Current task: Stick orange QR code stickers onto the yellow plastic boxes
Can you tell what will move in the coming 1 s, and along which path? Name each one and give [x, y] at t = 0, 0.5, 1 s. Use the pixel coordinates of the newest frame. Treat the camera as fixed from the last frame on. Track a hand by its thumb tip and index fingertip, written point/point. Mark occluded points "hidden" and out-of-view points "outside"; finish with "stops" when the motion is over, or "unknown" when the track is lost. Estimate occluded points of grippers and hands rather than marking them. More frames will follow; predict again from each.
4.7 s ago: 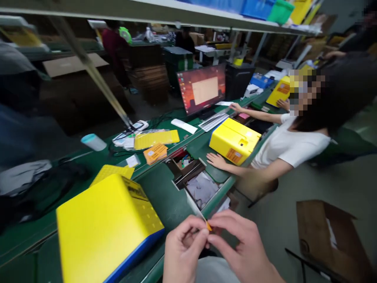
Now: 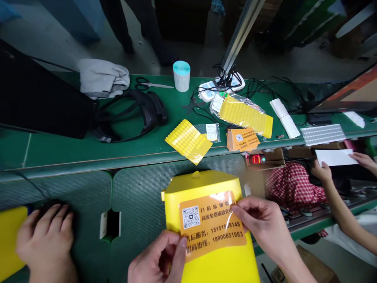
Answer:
yellow plastic box with blue lid: [209, 236] [209, 236] [214, 255]

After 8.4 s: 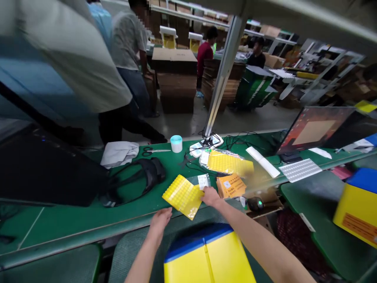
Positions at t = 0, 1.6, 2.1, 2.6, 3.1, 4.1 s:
yellow plastic box with blue lid: [207, 259] [207, 259] [207, 259] [207, 259] outside outside
right hand: [199, 196]/[202, 193] [212, 207]/[213, 206] outside outside outside outside

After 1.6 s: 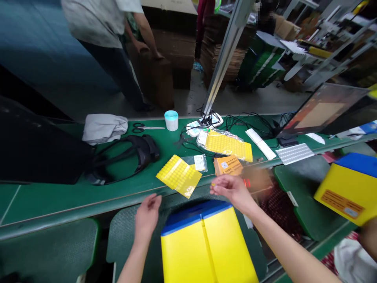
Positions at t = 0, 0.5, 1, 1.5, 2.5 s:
yellow plastic box with blue lid: [206, 248] [206, 248] [206, 248] [219, 251] [219, 257]
right hand: [211, 189]/[211, 187] outside outside outside outside

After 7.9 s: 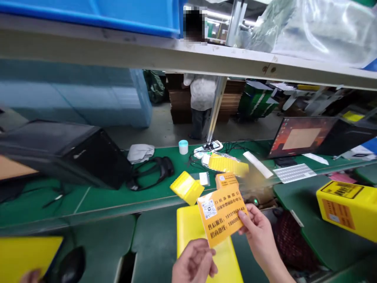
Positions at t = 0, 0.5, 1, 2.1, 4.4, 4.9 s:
orange QR code sticker: [223, 214] [252, 275] outside hidden [205, 232] [205, 232]
right hand: [240, 212]/[241, 215] outside outside unknown

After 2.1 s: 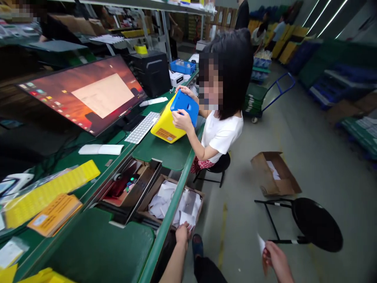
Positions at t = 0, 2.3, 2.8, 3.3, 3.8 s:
orange QR code sticker: [262, 252] outside outside outside outside
right hand: [264, 243]/[264, 251] outside outside outside outside

